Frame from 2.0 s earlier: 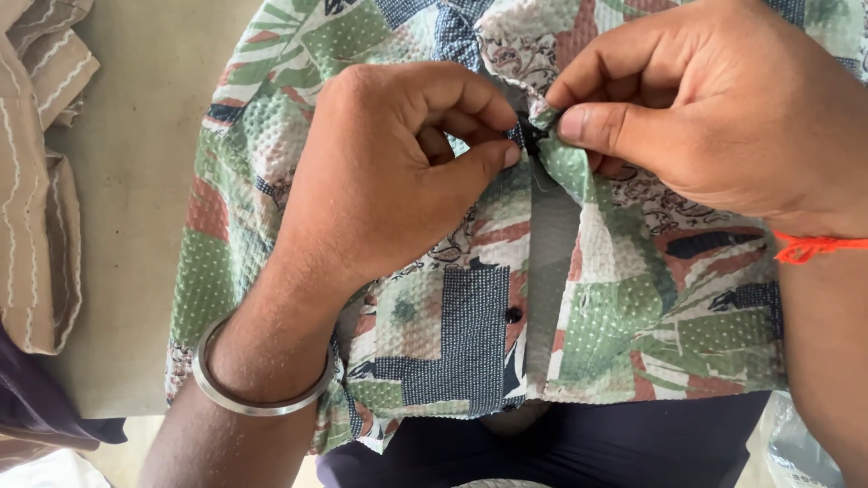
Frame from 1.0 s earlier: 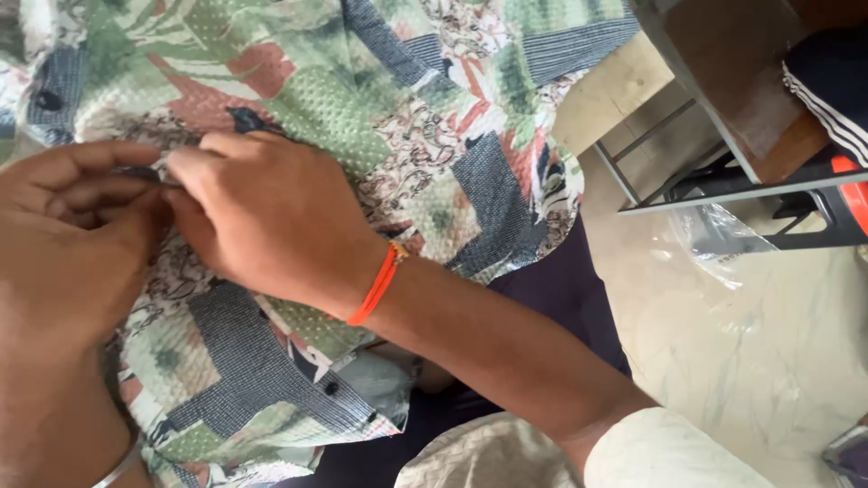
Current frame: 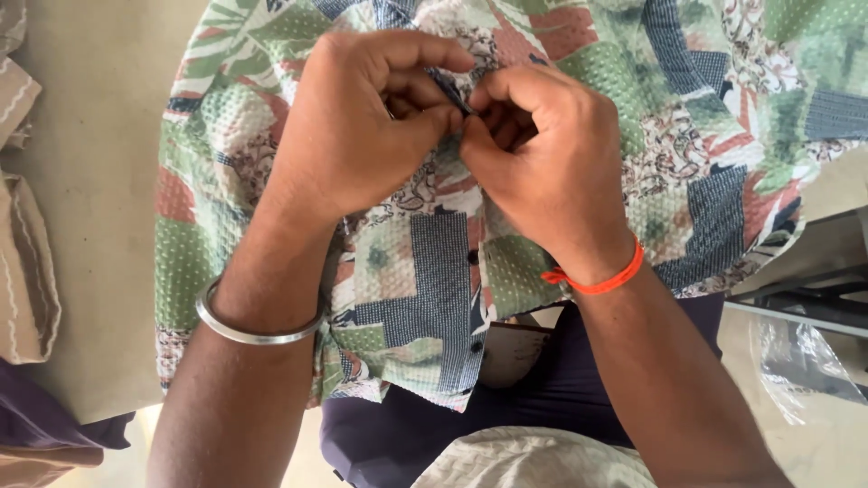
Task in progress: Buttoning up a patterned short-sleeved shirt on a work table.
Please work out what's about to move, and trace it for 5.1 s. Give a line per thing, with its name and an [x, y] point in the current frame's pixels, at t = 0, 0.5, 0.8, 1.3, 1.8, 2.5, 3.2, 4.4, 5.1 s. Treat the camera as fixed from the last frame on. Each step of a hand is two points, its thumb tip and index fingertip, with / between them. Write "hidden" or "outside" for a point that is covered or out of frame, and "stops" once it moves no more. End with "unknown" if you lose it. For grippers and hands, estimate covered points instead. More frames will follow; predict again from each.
green patchwork-patterned shirt: [461, 190] [449, 188] [453, 188] [470, 192] [483, 203] [476, 194] [481, 199] [481, 218] [467, 215]
left hand: [442, 110]/[461, 67] [443, 114]/[460, 85] [442, 112]/[459, 86] [449, 126]/[456, 96] [452, 144]/[445, 135] [439, 149]/[436, 138] [436, 148]/[438, 135] [415, 187]/[422, 170] [428, 172]/[441, 148]
right hand: [470, 119]/[477, 106] [466, 131]/[470, 113] [465, 130]/[466, 113] [491, 125]/[485, 122] [502, 131]/[491, 116] [462, 152]/[478, 149] [510, 137]/[499, 121] [511, 186]/[496, 167] [502, 182]/[491, 141]

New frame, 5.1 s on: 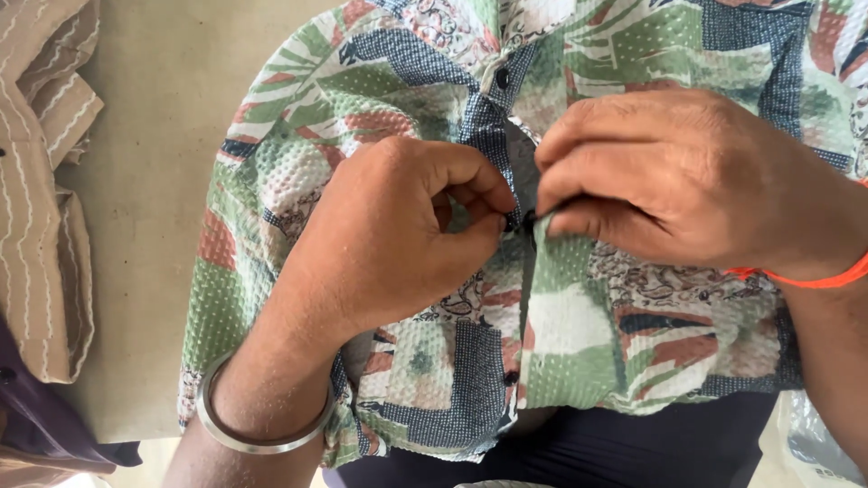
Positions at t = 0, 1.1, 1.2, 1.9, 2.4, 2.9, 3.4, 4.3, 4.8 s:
green patchwork-patterned shirt: [522, 278] [517, 278] [516, 279] [527, 278] [524, 279] [525, 281] [530, 291] [548, 297] [557, 297]
left hand: [486, 230]/[501, 205] [481, 224]/[496, 202] [486, 222]/[501, 198] [533, 229]/[512, 236] [523, 210]/[514, 235] [512, 225]/[536, 201] [509, 252]/[517, 242] [511, 257]/[504, 246] [526, 248]/[514, 234]
right hand: [562, 245]/[554, 200] [598, 185]/[584, 162] [593, 185]/[578, 160] [606, 105]/[588, 67] [567, 231]/[605, 209] [566, 232]/[610, 235] [595, 241]/[600, 232] [608, 238]/[612, 208] [604, 255]/[604, 232]

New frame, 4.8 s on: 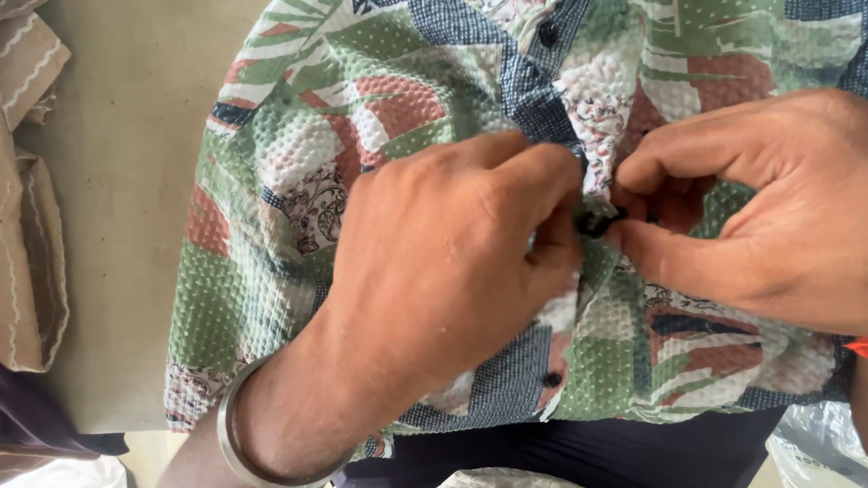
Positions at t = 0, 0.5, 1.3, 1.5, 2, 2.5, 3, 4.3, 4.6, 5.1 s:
green patchwork-patterned shirt: [583, 278] [576, 289] [566, 289] [566, 290] [587, 294] [603, 291] [592, 297] [585, 295] [583, 294] [577, 294]
left hand: [558, 224]/[545, 207] [565, 235]/[572, 219] [561, 216]/[548, 192] [570, 224]/[548, 186] [579, 244]/[590, 222] [590, 241]/[584, 224] [574, 247]/[576, 227] [567, 230]/[567, 228] [567, 223]/[569, 224] [568, 225]/[570, 213]
right hand: [632, 232]/[634, 206] [618, 248]/[620, 224] [600, 262]/[619, 222] [599, 260]/[621, 215] [609, 262]/[625, 231] [634, 235]/[638, 222] [637, 240]/[644, 218] [642, 250]/[637, 227] [647, 258]/[649, 229] [620, 264]/[629, 228]

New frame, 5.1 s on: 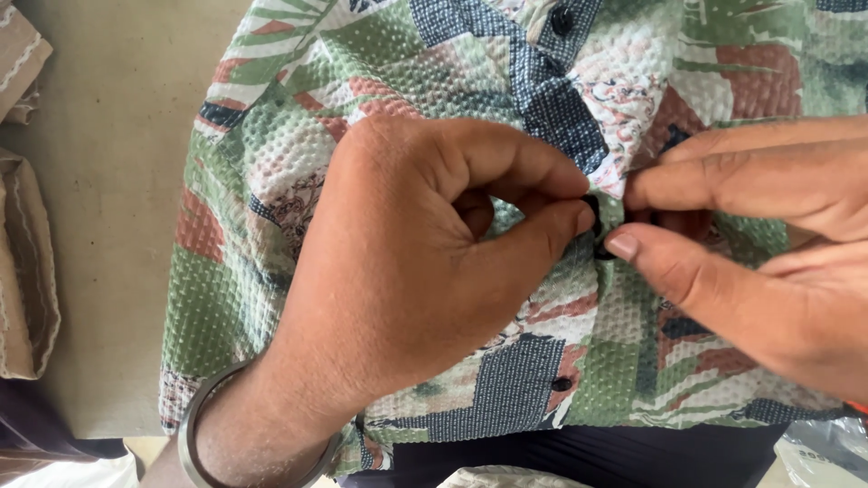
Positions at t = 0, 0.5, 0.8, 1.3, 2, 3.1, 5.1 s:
green patchwork-patterned shirt: [576, 285] [545, 266] [543, 267] [556, 262] [563, 263] [574, 292] [602, 233]
left hand: [568, 211]/[570, 198] [539, 176]/[547, 164] [536, 170]/[556, 149] [553, 165]/[571, 121] [567, 216]/[572, 169] [591, 252]/[545, 215] [487, 147]/outside
right hand: [621, 251]/[630, 213] [567, 219]/[596, 180] [559, 213]/[596, 174] [583, 202]/[609, 172] [592, 199]/[614, 164] [592, 242]/[627, 188] unknown

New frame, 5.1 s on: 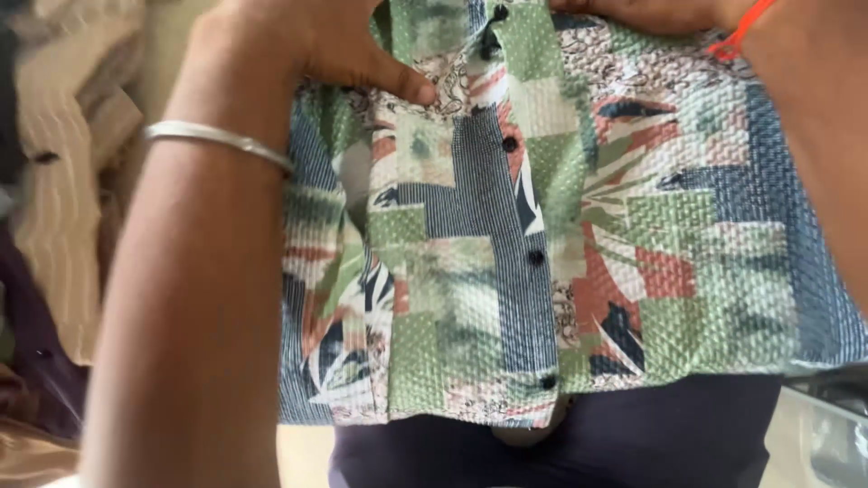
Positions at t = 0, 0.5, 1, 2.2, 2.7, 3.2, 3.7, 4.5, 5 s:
green patchwork-patterned shirt: [529, 176] [513, 148] [505, 85] [507, 77] [513, 89] [515, 99] [511, 96] [509, 98] [519, 104]
left hand: [425, 106]/[378, 17] [401, 31]/[346, 11] [485, 103]/[464, 24] [454, 97]/[479, 32] [493, 140]/[482, 64] [506, 130]/[491, 82] [496, 84]/[492, 75] [462, 106]/[459, 106] [499, 95]/[498, 101]

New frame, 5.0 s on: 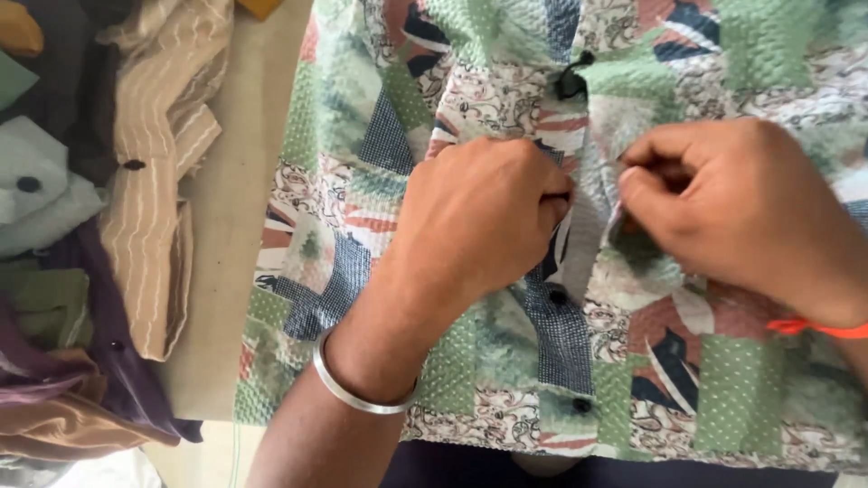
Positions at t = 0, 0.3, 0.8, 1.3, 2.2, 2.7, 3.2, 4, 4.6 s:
left hand: [556, 202]/[552, 203] [554, 187]/[541, 202] [552, 201]/[553, 194] [555, 203]/[540, 201] [566, 186]/[559, 186] [570, 187]/[561, 185] [576, 179]/[577, 169] [576, 186]/[569, 165] [562, 177]/[575, 133]
right hand: [625, 179]/[627, 175] [630, 185]/[624, 180] [620, 189]/[615, 176] [598, 181]/[615, 191] [603, 183]/[603, 193] [609, 175]/[595, 179] [606, 177]/[591, 179] [600, 181]/[590, 174] [608, 177]/[590, 177]

